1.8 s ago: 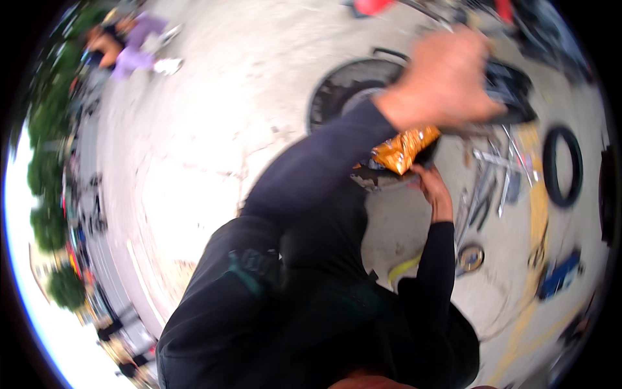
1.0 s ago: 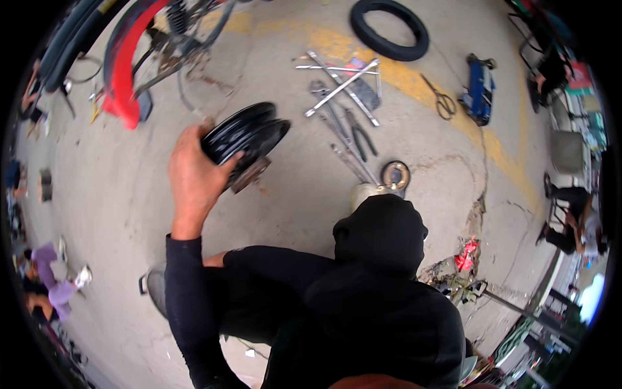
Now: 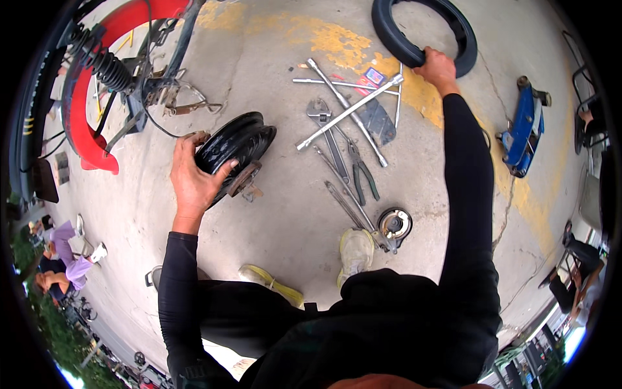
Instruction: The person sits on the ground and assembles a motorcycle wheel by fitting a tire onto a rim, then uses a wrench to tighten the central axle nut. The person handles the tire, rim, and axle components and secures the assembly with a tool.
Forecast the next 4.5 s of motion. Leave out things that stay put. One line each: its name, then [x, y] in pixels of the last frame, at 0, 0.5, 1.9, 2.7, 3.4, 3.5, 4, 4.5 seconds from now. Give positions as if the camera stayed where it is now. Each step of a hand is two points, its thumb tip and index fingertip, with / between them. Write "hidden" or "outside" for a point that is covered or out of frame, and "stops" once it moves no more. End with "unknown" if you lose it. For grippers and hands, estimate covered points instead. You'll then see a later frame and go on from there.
black hub-motor wheel rim: [236, 156] [237, 163] [219, 168] [239, 186] [212, 166] [218, 162] [227, 188] [231, 185]
black rubber tire: [425, 35] [428, 281] [370, 170] [360, 171] [380, 154] [382, 157] [344, 170] [314, 198]
small black tire spacer: hidden hidden hidden [392, 128] [199, 260] stops
left hand: [233, 160]/[205, 136] [226, 151]/[201, 126] [294, 190]/[275, 155] [254, 159]/[255, 141] [269, 164]/[260, 151] [272, 162]/[264, 147] [250, 157]/[251, 143] [249, 152]/[253, 139]
right hand: [414, 68]/[426, 51] [332, 179]/[364, 164] [410, 173]/[414, 154] [382, 169]/[377, 153] [397, 122]/[390, 108] [404, 124]/[400, 113] [377, 142]/[379, 136] [269, 257]/[268, 211]

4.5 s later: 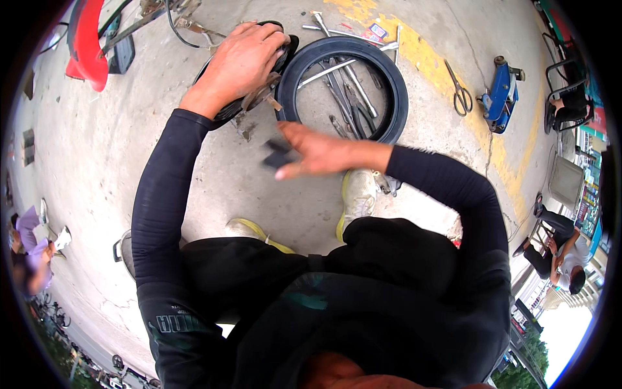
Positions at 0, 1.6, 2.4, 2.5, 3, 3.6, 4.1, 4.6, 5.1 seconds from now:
black hub-motor wheel rim: [251, 86] [255, 77] [251, 81] [248, 78] [239, 76] [234, 76] [232, 73] [230, 73] [242, 64]
black rubber tire: [341, 94] [347, 98] [350, 102] [354, 96] [393, 71] [306, 78] [338, 35] [344, 11] [360, 11]
left hand: [278, 51]/[285, 39] [266, 51]/[277, 38] [262, 45]/[247, 23] [260, 39]/[240, 21] [246, 33]/[222, 22] [241, 30]/[211, 24] [226, 33]/[199, 30] [219, 46]/[193, 45] [236, 52]/[210, 44]
right hand: [283, 176]/[278, 128] [304, 95]/[301, 72] [334, 166]/[337, 141] [342, 153]/[349, 126] [401, 112]/[400, 77] [296, 89]/[305, 67] [363, 3]/[369, 5] [336, 13]/[364, 3] [345, 33]/[387, 16]

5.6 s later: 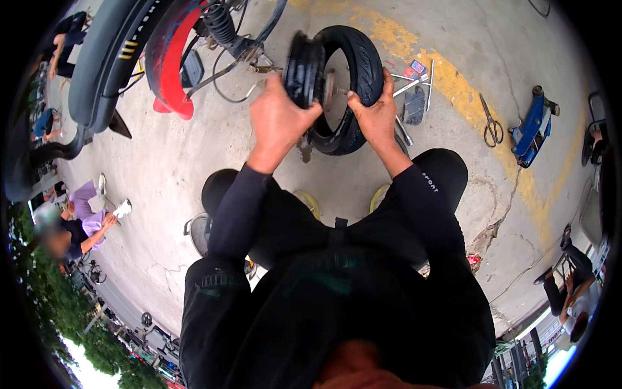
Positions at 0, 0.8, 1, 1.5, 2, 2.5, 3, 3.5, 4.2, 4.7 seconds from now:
black hub-motor wheel rim: [307, 78] [323, 84] [328, 92] [321, 93] [326, 87] [322, 100] [308, 107] [309, 100] [320, 113] [319, 96]
black rubber tire: [345, 89] [348, 87] [343, 90] [337, 87] [338, 87] [336, 95] [332, 103] [331, 105] [341, 113] [338, 100]
left hand: [312, 100]/[281, 81] [327, 109]/[299, 94] [333, 112]/[307, 98] [330, 95]/[303, 88] [330, 81]/[304, 62] [322, 99]/[306, 85] [329, 100]/[308, 83] [329, 98]/[307, 84] [353, 110]/[330, 86] [351, 79]/[326, 64]
right hand: [351, 94]/[387, 72] [361, 60]/[388, 56] [352, 62]/[379, 54] [338, 68]/[365, 50] [343, 66]/[369, 53] [325, 48]/[355, 39] [333, 78]/[355, 54] [338, 63]/[351, 58] [375, 63]/[355, 73] [380, 67]/[362, 72]

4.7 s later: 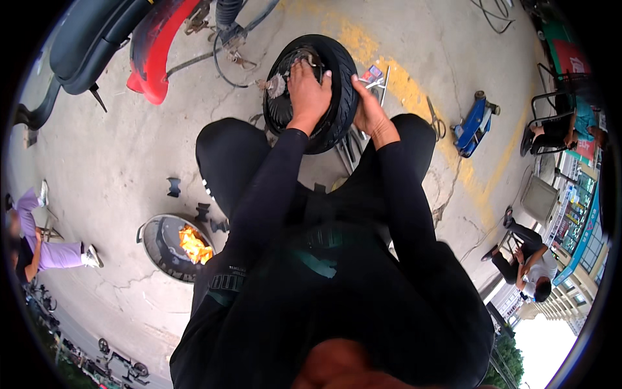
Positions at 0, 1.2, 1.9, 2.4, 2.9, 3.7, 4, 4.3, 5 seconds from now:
black hub-motor wheel rim: [294, 89] [310, 77] [301, 89] [314, 92] [307, 80] [287, 92] [276, 100] stops
black rubber tire: [312, 94] [322, 86] [317, 95] [324, 98] [320, 93] [280, 84] [269, 92] [272, 99] [270, 98]
silver cross lug wrench: [372, 85] hidden hidden hidden hidden [349, 99] [350, 100] [365, 105] [383, 112]
left hand: [328, 76]/[304, 60] [338, 78]/[323, 67] [338, 89]/[325, 66] [350, 98]/[345, 78] [332, 81]/[330, 65] [273, 80]/[255, 48] [255, 99]/[233, 64] [262, 102]/[237, 66] [267, 94]/[244, 61]
right hand: [356, 68]/[336, 71] [355, 74]/[356, 76] [366, 66]/[345, 73] [375, 86]/[364, 100] [354, 81]/[339, 92] [369, 85]/[369, 79] [345, 96]/[341, 90] [363, 94]/[356, 89] [342, 144]/[344, 142]

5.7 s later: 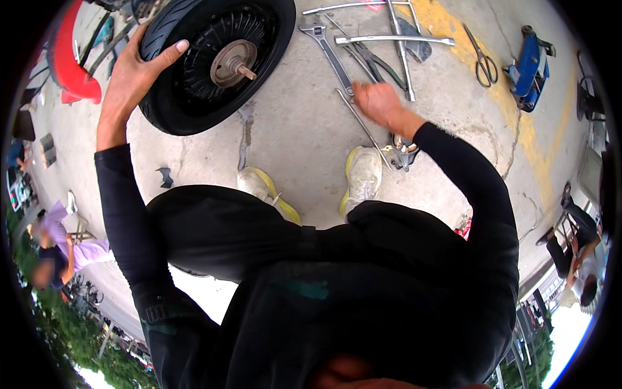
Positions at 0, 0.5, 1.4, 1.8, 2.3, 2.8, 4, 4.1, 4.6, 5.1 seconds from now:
black hub-motor wheel rim: [228, 60] [223, 58] [215, 54] [215, 55] [221, 52] [217, 48] [236, 45] [243, 40] [249, 34] [239, 43]
black rubber tire: [217, 60] [211, 58] [204, 57] [204, 57] [209, 54] [209, 51] [228, 45] [232, 38] [239, 29] [231, 44]
flat steel tire lever: [367, 109] [350, 55] hidden hidden [260, 58] [278, 69] [316, 96] [319, 99] [308, 91] [308, 91]
long steel pry bar: [382, 101] [382, 101] [382, 101] [382, 101] [382, 101] [382, 101] [382, 101] [382, 101] [379, 93] [377, 86]
left hand: [182, 45]/[151, 26] [161, 60]/[146, 23] [171, 36]/[150, 12] [172, 41]/[150, 12] [192, 16]/outside [173, 31]/[154, 17] [178, 20]/[168, 27] [191, 8]/[178, 15] outside/[193, 13] [148, 40]/[167, 44]
right hand: [364, 98]/[367, 93] [341, 61]/[341, 60] [264, 26]/[268, 23] [284, 34]/[284, 35] [295, 55]/[290, 53] [304, 80]/[308, 77] [332, 120]/[331, 119] [334, 118]/[334, 118] [342, 102]/[350, 98] [394, 112]/[397, 112]

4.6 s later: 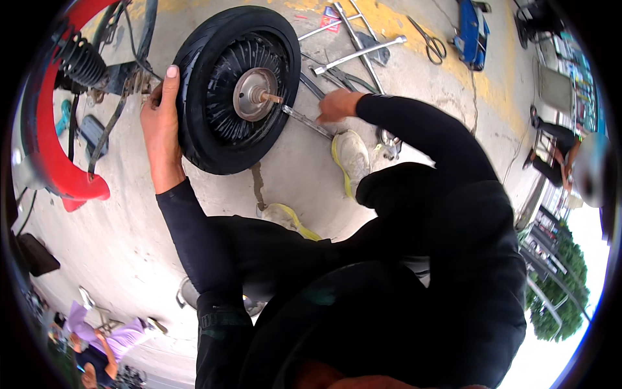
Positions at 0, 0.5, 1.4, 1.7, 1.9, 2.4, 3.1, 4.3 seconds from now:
black hub-motor wheel rim: [248, 92] [237, 101] [240, 99] [240, 95] [241, 95] [241, 94] [243, 85] [277, 114]
black rubber tire: [236, 89] [229, 105] [235, 106] [233, 103] [233, 103] [231, 105] [234, 90] [261, 102]
long steel pry bar: [361, 110] [353, 100] [302, 146] [281, 169] [281, 210] [266, 375] [272, 215] [252, 262]
left hand: [173, 68]/[178, 82] [150, 122]/[159, 120] [184, 165]/[182, 143] [220, 168]/[190, 145] [239, 165]/[201, 146] [240, 150]/[206, 139] [239, 145]/[217, 134] [251, 133]/[217, 113]
right hand: [325, 121]/[330, 114] [368, 112]/[370, 111] [331, 115]/[328, 107] [306, 112]/[304, 104] [318, 138]/[321, 134] [275, 212]/[286, 217] [323, 116]/[327, 124] [314, 88]/[319, 94]

